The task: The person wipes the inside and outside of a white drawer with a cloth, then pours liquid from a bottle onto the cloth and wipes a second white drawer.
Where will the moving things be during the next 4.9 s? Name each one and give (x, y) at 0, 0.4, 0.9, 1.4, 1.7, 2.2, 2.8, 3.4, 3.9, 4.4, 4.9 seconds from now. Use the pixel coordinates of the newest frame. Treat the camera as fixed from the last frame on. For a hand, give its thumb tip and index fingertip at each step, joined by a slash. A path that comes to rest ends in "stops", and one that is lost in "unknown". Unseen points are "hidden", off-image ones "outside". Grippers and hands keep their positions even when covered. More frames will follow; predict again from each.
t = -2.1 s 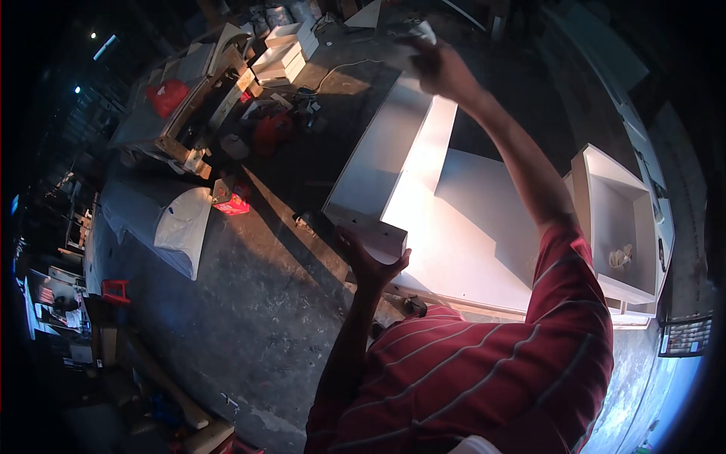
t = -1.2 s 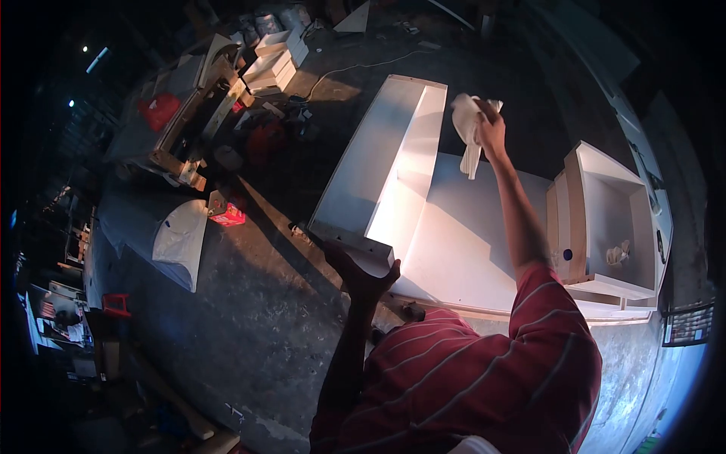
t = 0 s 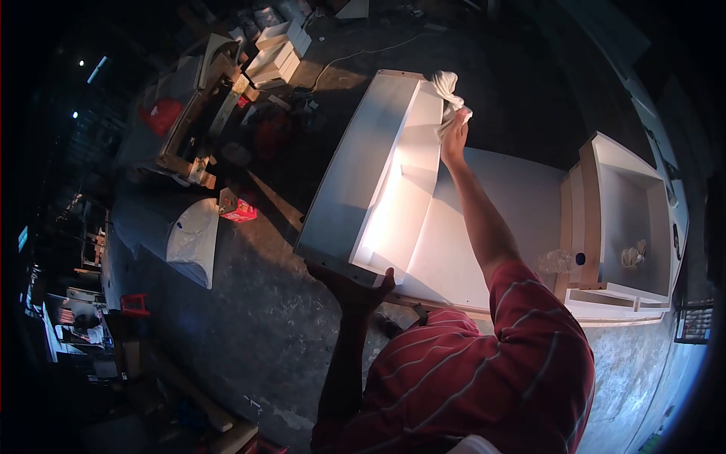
white wooden drawer: (377, 182) (377, 184) (372, 183) (371, 185) (372, 185) (373, 185) (374, 184) (373, 184) (373, 184) (372, 186) (368, 207)
white wiping cloth: (450, 100) (501, 44) (458, 108) (442, 102) (434, 99) (440, 101) (430, 108) (435, 111) (449, 113) (408, 163) (381, 255)
left hand: (389, 269)/(313, 254) (392, 268)/(312, 251) (395, 268)/(311, 253) (393, 269)/(311, 253) (392, 266)/(312, 253) (392, 268)/(310, 254) (394, 269)/(312, 253) (394, 268)/(313, 252) (394, 267)/(311, 253) (384, 271)/(312, 261) (387, 283)/(360, 263)
right hand: (458, 105)/(446, 102) (526, 38)/(522, 36) (441, 106)/(447, 91) (436, 113)/(434, 101) (441, 111)/(437, 97) (435, 109)/(441, 95) (431, 114)/(431, 101) (441, 112)/(439, 100) (441, 109)/(447, 107) (408, 165)/(418, 150) (397, 265)/(389, 263)

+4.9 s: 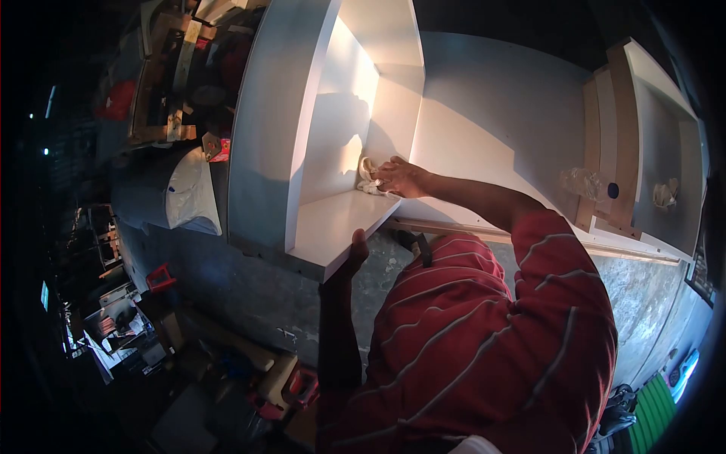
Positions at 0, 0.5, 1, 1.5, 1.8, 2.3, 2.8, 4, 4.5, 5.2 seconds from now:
white wiping cloth: (370, 175) (370, 111) (381, 84) (458, 67) (385, 82) (466, 75) (428, 94) (359, 178) (296, 205) (327, 77)
left hand: (369, 228)/(333, 208) (372, 228)/(336, 206) (365, 227)/(328, 206) (370, 222)/(334, 200) (355, 221)/(318, 206) (359, 229)/(322, 207) (356, 230)/(317, 210) (355, 233)/(317, 212) (350, 231)/(307, 207) (342, 235)/(302, 215)
right hand: (391, 184)/(381, 183) (380, 125)/(372, 119) (390, 89)/(383, 87) (454, 78)/(454, 68) (398, 94)/(392, 83) (460, 76)/(463, 72) (426, 79)/(430, 79) (366, 182)/(365, 183) (324, 208)/(308, 210) (325, 100)/(328, 91)

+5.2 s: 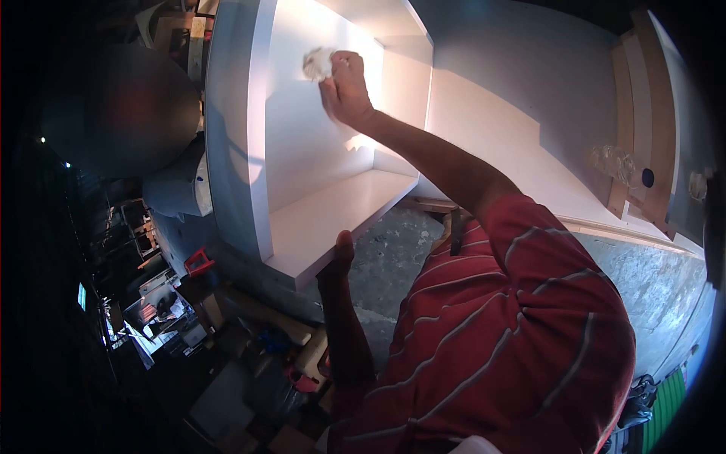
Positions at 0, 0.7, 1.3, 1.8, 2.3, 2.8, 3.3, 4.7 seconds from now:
white wooden drawer: (318, 125) (317, 109) (318, 107) (318, 98) (309, 88) (285, 84) (321, 81) (380, 111)
white wiping cloth: (319, 64) (348, 31) outside outside outside outside (255, 40) outside
left hand: (348, 228)/(309, 208) (345, 222)/(300, 206) (330, 222)/(288, 208) (347, 210)/(302, 197) (339, 199)/(278, 209) (332, 200)/(312, 181) (329, 189)/(346, 164) (307, 216)/(296, 188)
right hand: (320, 87)/(322, 78) (338, 38)/(340, 30) (253, 15)/(256, 3) outside outside outside (288, 38)/(253, 40) outside

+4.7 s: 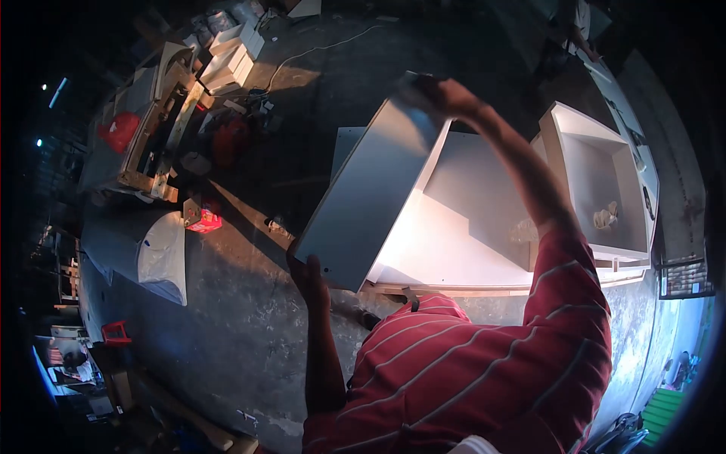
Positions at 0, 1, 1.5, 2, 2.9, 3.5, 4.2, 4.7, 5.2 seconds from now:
white wooden drawer: (374, 187) (371, 196) (370, 197) (377, 186) (347, 182) (351, 186) (308, 228) (194, 327) (250, 403)
white wiping cloth: (415, 93) (429, 74) (383, 135) (464, 185) (419, 138) (402, 128) (322, 149) (236, 274) (332, 257)
left hand: (312, 251)/(298, 235) (326, 260)/(296, 231) (376, 279)/(297, 248) (363, 271)/(311, 250) (299, 281)/(282, 269) (306, 266)/(300, 259) (276, 318)/(273, 313) (129, 412)/(122, 412) (203, 429)/(193, 427)
right hand: (426, 98)/(421, 93) (437, 73)/(432, 64) (401, 134)/(398, 128) (464, 161)/(469, 158) (416, 115)/(425, 114) (394, 99)/(392, 95) (301, 127)/(301, 130) (230, 250)/(234, 249) (341, 252)/(343, 252)

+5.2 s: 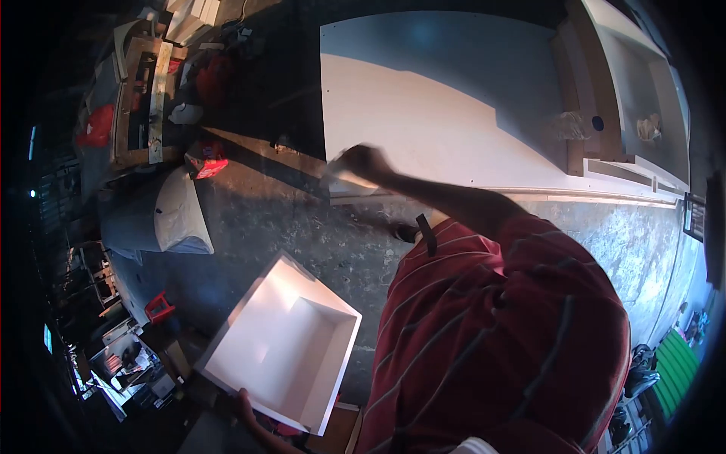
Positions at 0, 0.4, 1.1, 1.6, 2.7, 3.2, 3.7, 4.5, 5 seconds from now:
white wooden drawer: (284, 346) (310, 376) (305, 341) (308, 335) (311, 309) (309, 295) (305, 289) (313, 320) (307, 350)
white wiping cloth: (337, 170) (473, 133) (390, 121) (423, 100) (298, 113) (510, 37) (328, 32) (443, 50) (256, 167)
left hand: (243, 387)/(234, 388) (287, 391)/(263, 389) (284, 372)/(265, 374) (289, 369)/(264, 368) (286, 353)/(268, 353) (286, 348)/(261, 349) (282, 350)/(261, 348) (307, 366)/(282, 364) (291, 372)/(265, 372)
right hand: (346, 163)/(350, 162) (460, 147)/(468, 135) (413, 119)/(411, 104) (409, 114)/(412, 105) (313, 115)/(308, 107) (504, 35)/(507, 27) (325, 43)/(326, 35) (434, 45)/(436, 40) (258, 154)/(257, 152)

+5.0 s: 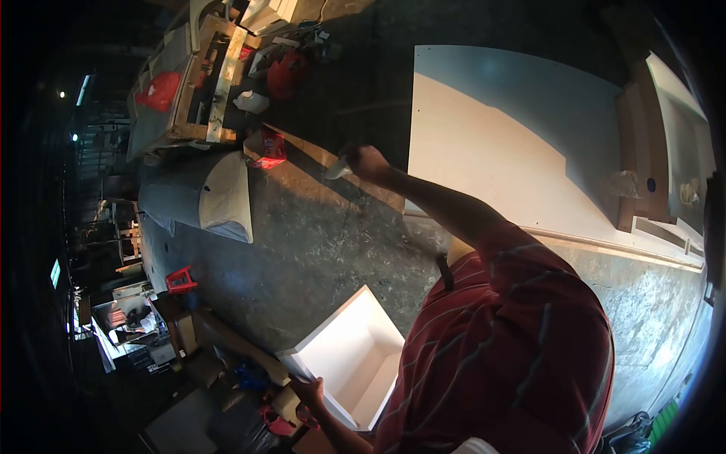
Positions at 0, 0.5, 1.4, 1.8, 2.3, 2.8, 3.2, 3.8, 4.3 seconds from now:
white wooden drawer: (349, 358) (280, 379) (431, 128) (497, 132) (482, 135) (487, 133) (495, 133) stops
white wiping cloth: (339, 167) (428, 239) (554, 80) (537, 29) (512, 39) (512, 49) (630, 196) (671, 299) (688, 284)
left hand: (319, 376)/(290, 371) (216, 363)/(180, 339) (326, 183)/(325, 180) (477, 209)/(471, 206) (462, 207)/(463, 210) (456, 204)/(458, 208) (460, 208)/(454, 208) (492, 273)/(488, 268) (567, 254)/(562, 244)
right hand: (345, 155)/(343, 153) (405, 221)/(418, 218) (525, 63)/(529, 55) (514, 36)/(505, 28) (498, 48)/(486, 43) (477, 31)/(480, 36) (637, 173)/(628, 157) (680, 283)/(675, 278) (696, 274)/(692, 273)

